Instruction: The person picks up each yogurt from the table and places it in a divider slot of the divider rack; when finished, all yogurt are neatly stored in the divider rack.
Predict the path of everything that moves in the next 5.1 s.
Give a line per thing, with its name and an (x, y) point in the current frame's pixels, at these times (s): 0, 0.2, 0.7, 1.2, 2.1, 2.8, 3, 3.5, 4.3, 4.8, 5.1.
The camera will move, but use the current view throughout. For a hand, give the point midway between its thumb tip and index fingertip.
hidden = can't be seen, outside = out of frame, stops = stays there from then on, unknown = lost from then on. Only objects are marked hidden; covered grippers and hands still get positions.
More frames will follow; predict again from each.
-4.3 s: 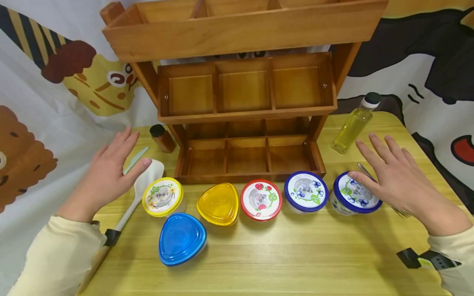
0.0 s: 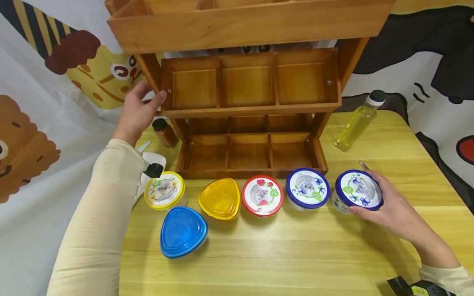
blue-rimmed round yogurt cup: (357, 192) (357, 192) (370, 171) (346, 146) (304, 141) (294, 145) stops
right hand: (363, 189) (363, 189) (374, 169) (350, 144) (308, 137) (296, 142) (296, 142) (297, 141) (314, 137) (329, 151) (331, 168)

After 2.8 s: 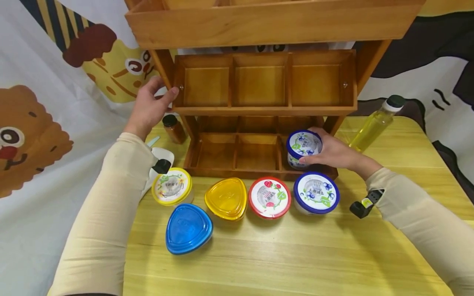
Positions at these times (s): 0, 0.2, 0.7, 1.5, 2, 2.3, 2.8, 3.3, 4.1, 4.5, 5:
right hand: (306, 144) (306, 144) (308, 143) (327, 140) (341, 155) (343, 173) (337, 192) (329, 195) (323, 194) stops

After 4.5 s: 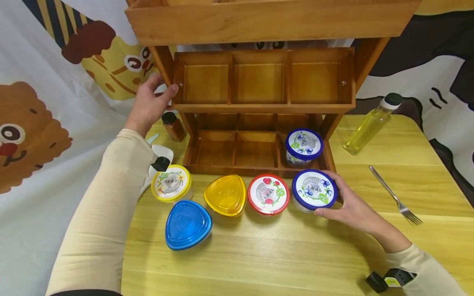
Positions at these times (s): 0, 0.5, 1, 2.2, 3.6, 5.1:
blue-rimmed round yogurt cup: (315, 190) (316, 190) (323, 184) (284, 144) (254, 143) (256, 146)
right hand: (321, 191) (322, 191) (330, 184) (291, 143) (260, 141) (261, 135)

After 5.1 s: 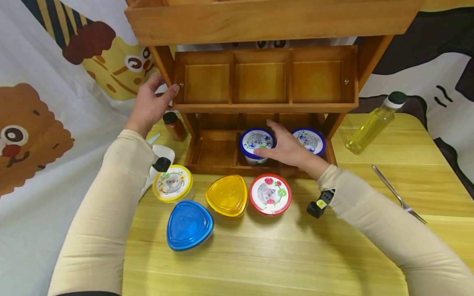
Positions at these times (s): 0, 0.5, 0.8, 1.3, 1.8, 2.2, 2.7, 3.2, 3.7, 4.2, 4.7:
red-rimmed strawberry yogurt cup: (270, 195) (270, 195) (270, 195) (270, 195) (270, 195) (270, 195) (270, 195) (270, 194) (274, 191) (278, 188) (282, 172)
right hand: (263, 135) (264, 139) (268, 148) (275, 169) (280, 186) (282, 193) (278, 195) (275, 195) unknown

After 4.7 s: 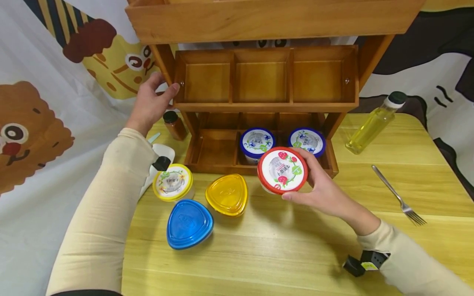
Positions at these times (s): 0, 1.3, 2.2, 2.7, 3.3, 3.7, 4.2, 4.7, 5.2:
red-rimmed strawberry yogurt cup: (282, 171) (234, 140) (213, 138) stops
right hand: (288, 171) (239, 137) (216, 134) (210, 136) (210, 136) (213, 136) (213, 137) (212, 134) (212, 129)

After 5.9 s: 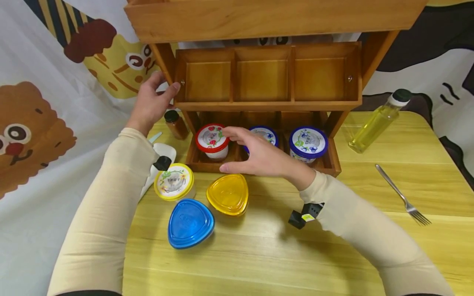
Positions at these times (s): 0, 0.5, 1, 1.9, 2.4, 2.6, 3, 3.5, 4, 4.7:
yellow triangular-lid yogurt cup: (228, 194) (228, 194) (228, 194) (228, 194) (228, 193) (230, 190) (240, 171) (268, 134) (318, 88) (349, 70)
right hand: (223, 148) (230, 173) (235, 188) (232, 193) (233, 193) (235, 189) (246, 169) (276, 135) (326, 93) (356, 74)

